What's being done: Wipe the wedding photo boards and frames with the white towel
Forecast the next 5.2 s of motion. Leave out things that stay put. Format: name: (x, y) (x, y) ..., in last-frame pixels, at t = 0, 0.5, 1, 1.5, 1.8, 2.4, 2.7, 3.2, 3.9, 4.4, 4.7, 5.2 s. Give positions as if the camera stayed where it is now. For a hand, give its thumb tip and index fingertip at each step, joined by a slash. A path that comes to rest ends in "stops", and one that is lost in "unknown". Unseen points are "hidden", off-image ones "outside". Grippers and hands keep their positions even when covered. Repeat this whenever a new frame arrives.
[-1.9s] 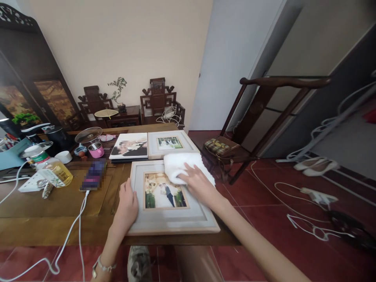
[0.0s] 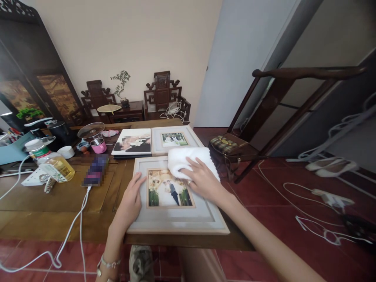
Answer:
white towel: (192, 164) (200, 199) (192, 168) (199, 193) (190, 158) (196, 213) (190, 164) (202, 210) (192, 168) (203, 216) (198, 175) (196, 209)
right hand: (193, 179)/(178, 173) (218, 227)/(192, 219) (195, 186)/(181, 182) (206, 213)/(191, 211) (187, 170)/(180, 165) (212, 240)/(192, 239) (188, 177)/(181, 173) (206, 237)/(190, 234) (189, 183)/(179, 179) (208, 243)/(192, 240) (197, 191)/(188, 186) (198, 237)/(186, 239)

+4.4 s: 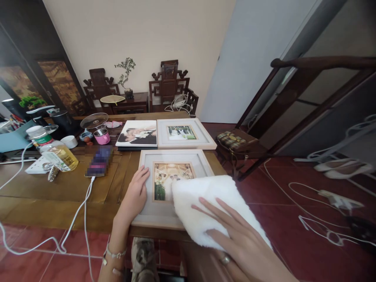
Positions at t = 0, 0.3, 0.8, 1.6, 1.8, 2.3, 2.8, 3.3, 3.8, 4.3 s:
white towel: (215, 211) (209, 169) (207, 205) (200, 159) (209, 188) (203, 165) (201, 185) (198, 203) (202, 166) (197, 192)
right hand: (221, 241)/(202, 236) (207, 185)/(197, 180) (209, 234)/(196, 234) (193, 172)/(189, 169) (214, 213)/(199, 209) (197, 176)/(194, 174) (195, 203)/(184, 201) (202, 229)/(187, 231) (200, 182)/(189, 179) (192, 209)/(181, 207)

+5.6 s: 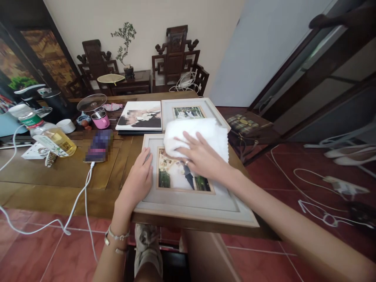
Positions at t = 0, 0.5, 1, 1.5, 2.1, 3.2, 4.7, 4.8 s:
white towel: (196, 139) (204, 203) (186, 145) (215, 197) (170, 135) (218, 143) (229, 211) (226, 188)
right hand: (186, 157)/(175, 151) (214, 233)/(181, 230) (180, 163)/(162, 157) (228, 232)/(190, 223) (181, 152)/(158, 145) (217, 164)/(199, 161) (245, 243)/(208, 232) (233, 214)/(204, 204)

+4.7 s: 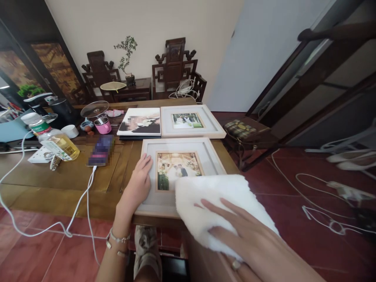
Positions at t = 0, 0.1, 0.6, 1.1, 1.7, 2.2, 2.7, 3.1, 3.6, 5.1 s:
white towel: (221, 211) (218, 190) (205, 146) (212, 196) (206, 155) (212, 180) (204, 157) (208, 179) (206, 146) (207, 190)
right hand: (235, 241)/(202, 231) (225, 214)/(199, 205) (203, 162)/(188, 155) (222, 221)/(191, 210) (205, 173)/(188, 165) (216, 203)/(193, 198) (205, 176)/(188, 171) (217, 201)/(195, 199) (206, 160)/(192, 156) (223, 214)/(196, 212)

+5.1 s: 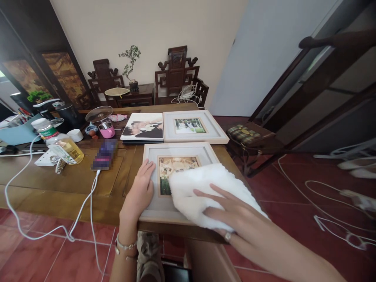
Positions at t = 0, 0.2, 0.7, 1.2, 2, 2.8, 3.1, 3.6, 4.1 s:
white towel: (210, 197) (213, 169) (216, 175) (215, 176) (219, 209) (204, 187) (200, 202) (194, 160) (195, 210)
right hand: (227, 222)/(200, 219) (220, 187)/(202, 183) (223, 198)/(203, 193) (221, 196)/(201, 191) (244, 240)/(202, 226) (211, 212)/(183, 206) (207, 224)/(178, 215) (188, 177)/(172, 171) (208, 245)/(169, 232)

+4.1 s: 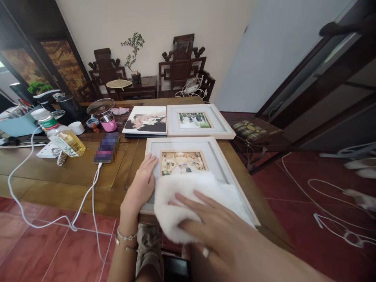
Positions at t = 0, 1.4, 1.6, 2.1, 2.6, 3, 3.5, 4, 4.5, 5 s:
white towel: (199, 205) (181, 159) (187, 187) (249, 197) (195, 147) (192, 146) (230, 137) (243, 195) (224, 144) (230, 174)
left hand: (151, 172)/(160, 159) (154, 165)/(155, 149) (157, 167)/(160, 153) (161, 172)/(163, 159) (162, 173)/(166, 163) (157, 172)/(165, 162) (151, 172)/(163, 162) stops
right hand: (212, 240)/(171, 227) (175, 181)/(156, 175) (185, 216)/(162, 210) (264, 228)/(226, 218) (193, 166)/(173, 159) (192, 163)/(174, 159) (229, 157)/(208, 152) (251, 221)/(217, 211) (236, 161)/(209, 155) (240, 200)/(211, 193)

